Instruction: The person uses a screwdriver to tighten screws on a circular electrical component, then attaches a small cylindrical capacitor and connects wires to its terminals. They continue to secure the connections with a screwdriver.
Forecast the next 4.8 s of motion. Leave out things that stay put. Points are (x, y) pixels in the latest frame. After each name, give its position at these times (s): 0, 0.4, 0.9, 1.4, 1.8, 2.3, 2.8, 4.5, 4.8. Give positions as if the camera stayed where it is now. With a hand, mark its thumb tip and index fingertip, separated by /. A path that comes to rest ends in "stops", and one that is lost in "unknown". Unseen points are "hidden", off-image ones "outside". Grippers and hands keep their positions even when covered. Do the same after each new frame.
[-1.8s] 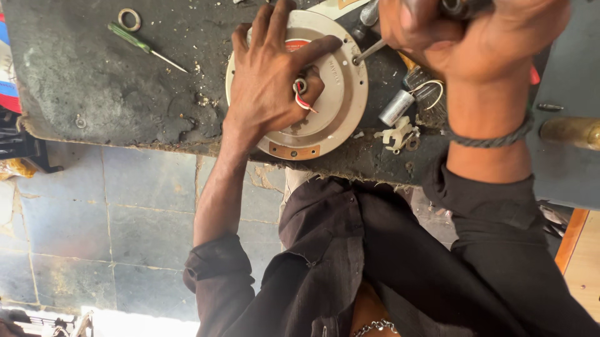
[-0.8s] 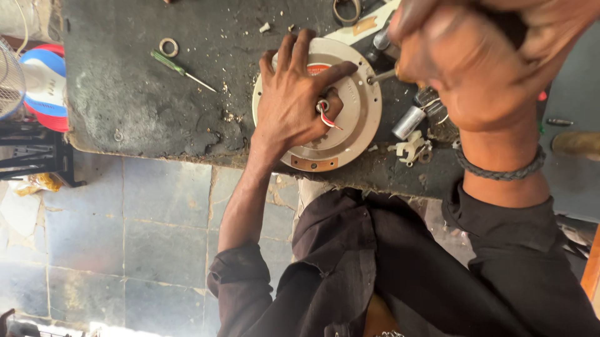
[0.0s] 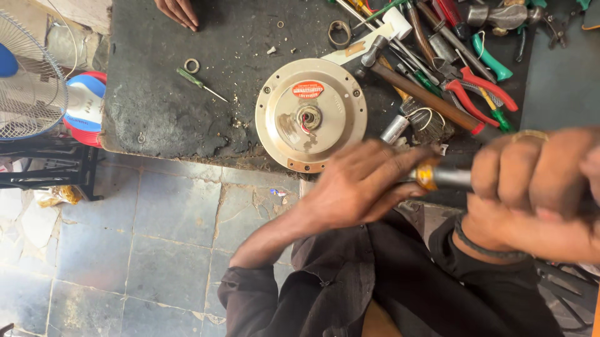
large screwdriver with black and amber handle: (442, 176) (460, 240) (457, 169) (402, 156) (379, 171) (437, 107) (408, 62) (398, 63) (393, 59)
left hand: (406, 188)/(408, 148) (401, 236)/(389, 218) (264, 139)/(262, 129) (277, 131)/(278, 119) (286, 131)/(293, 124) (351, 120)/(355, 105) (243, 134)/(254, 121) (301, 111)/(323, 97) (302, 111)/(323, 99)
right hand: (573, 208)/(566, 217) (576, 276)/(571, 278) outside/(597, 163) (552, 148)/(525, 146) (526, 241)/(463, 227) (582, 129)/(505, 122) (461, 2)/(432, 47) (467, 34)/(428, 59) (443, 39)/(412, 65)

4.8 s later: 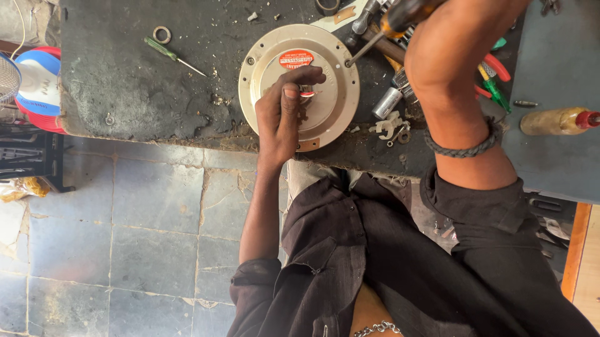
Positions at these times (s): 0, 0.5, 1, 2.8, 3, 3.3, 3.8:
round beige fan motor housing: (300, 87) (296, 79) (296, 71) (293, 90) stops
large screwdriver with black and amber handle: (396, 21) (362, 45) (357, 30) hidden (251, 32) hidden hidden
left hand: (290, 85)/(313, 71) (298, 82)/(312, 86) (301, 80)/(314, 88) (313, 94)/(288, 87) (311, 98)/(232, 49) (312, 98)/(239, 49) (309, 96)/(243, 56)
right hand: outside/(415, 28) (382, 5)/(383, 32) outside/(379, 42) unknown

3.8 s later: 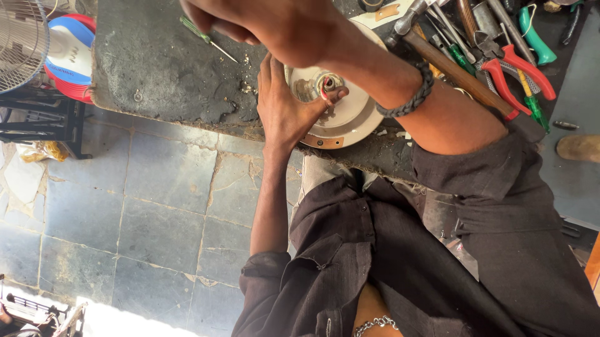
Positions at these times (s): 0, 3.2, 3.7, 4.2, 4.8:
left hand: (343, 94)/(282, 47) (337, 84)/(276, 38) stops

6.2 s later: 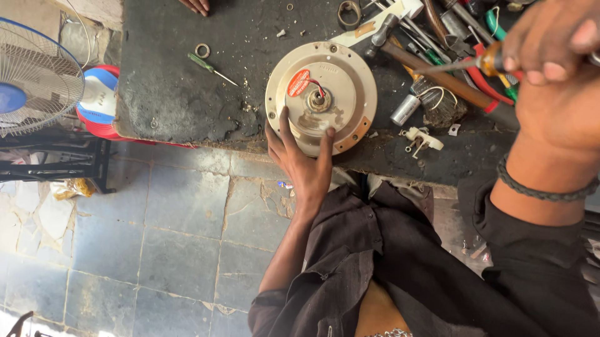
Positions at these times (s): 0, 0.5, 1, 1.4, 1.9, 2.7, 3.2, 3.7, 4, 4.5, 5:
round beige fan motor housing: (321, 99) (319, 91) (319, 93) (319, 93) (318, 94) (320, 94) (316, 93) (314, 94) (314, 97) (312, 95) (310, 92)
large screwdriver with black and amber handle: (492, 61) (424, 121) (401, 107) (396, 119) (406, 121) (412, 98) (424, 125) (484, 105) (516, 21) (448, 47) (448, 47)
left hand: (331, 131)/(281, 108) (366, 139)/(354, 117) (362, 137)/(357, 118) (363, 137)/(358, 118) (356, 138)/(353, 119) (365, 132)/(358, 109) (363, 130)/(350, 109) (318, 101)/(315, 70) (324, 98)/(314, 86) (318, 99)/(304, 87) (322, 96)/(307, 82)
right hand: (581, 33)/(534, 59) (504, 94)/(469, 117) (431, 114)/(406, 80) (430, 114)/(409, 98) (369, 160)/(384, 162) (389, 123)/(397, 139) (415, 108)/(406, 120) (537, 78)/(548, 81) (534, 61)/(549, 59) (458, 67)/(455, 64) (463, 85)/(462, 80)

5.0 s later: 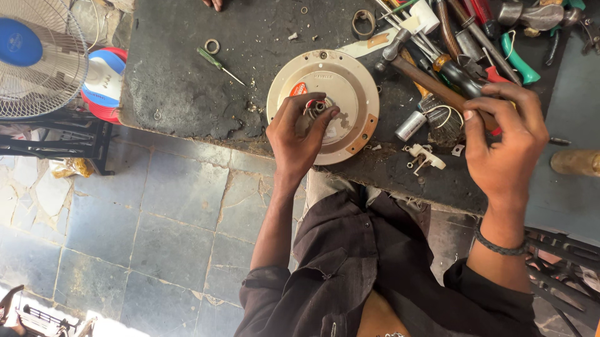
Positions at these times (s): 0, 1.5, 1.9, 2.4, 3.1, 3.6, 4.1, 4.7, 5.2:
round beige fan motor housing: (322, 107) (339, 104) (335, 108) (343, 113) stops
white plastic capacitor bracket: (427, 157) (427, 157) (431, 159) (453, 143) (470, 143) (465, 144) (440, 128) (418, 128) (388, 145)
left hand: (334, 111)/(321, 97) (330, 102)/(326, 98) (331, 110)/(331, 105) (356, 147)/(359, 141) (396, 164)/(409, 143) (411, 163)/(409, 156) (397, 142)/(397, 133) (401, 135)/(402, 125) (378, 153)/(372, 130)
right hand: (472, 113)/(470, 109) (459, 143)/(465, 143) (425, 169)/(442, 157) (448, 150)/(460, 145) (468, 151)/(501, 134) (462, 151)/(486, 134) (435, 135)/(473, 116) (418, 137)/(441, 124) (394, 154)/(406, 138)

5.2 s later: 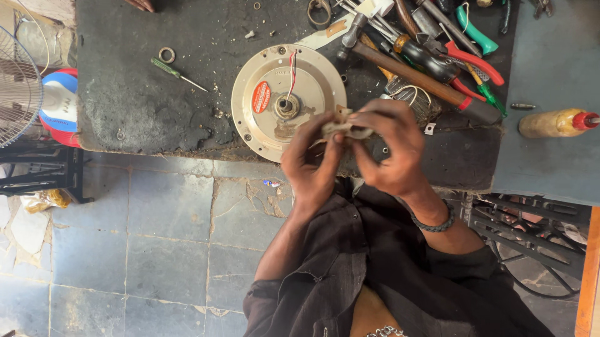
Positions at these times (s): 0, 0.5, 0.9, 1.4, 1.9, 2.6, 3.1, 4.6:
white plastic capacitor bracket: (345, 127) (303, 121) (296, 112) (298, 111) (301, 108) (297, 108) (299, 102) (304, 99)
left hand: (338, 137)/(328, 114) (284, 133)/(287, 120) (273, 116)/(279, 89) (275, 125)/(286, 94) (280, 123)/(281, 94) (277, 118)/(284, 94) (283, 118)/(284, 94) (293, 129)/(280, 104)
right hand: (352, 135)/(358, 118) (303, 128)/(303, 111) (289, 116)/(301, 104) (297, 119)/(302, 97) (302, 116)/(303, 94) (297, 118)/(301, 94) (301, 116)/(308, 89) (307, 113)/(311, 107)

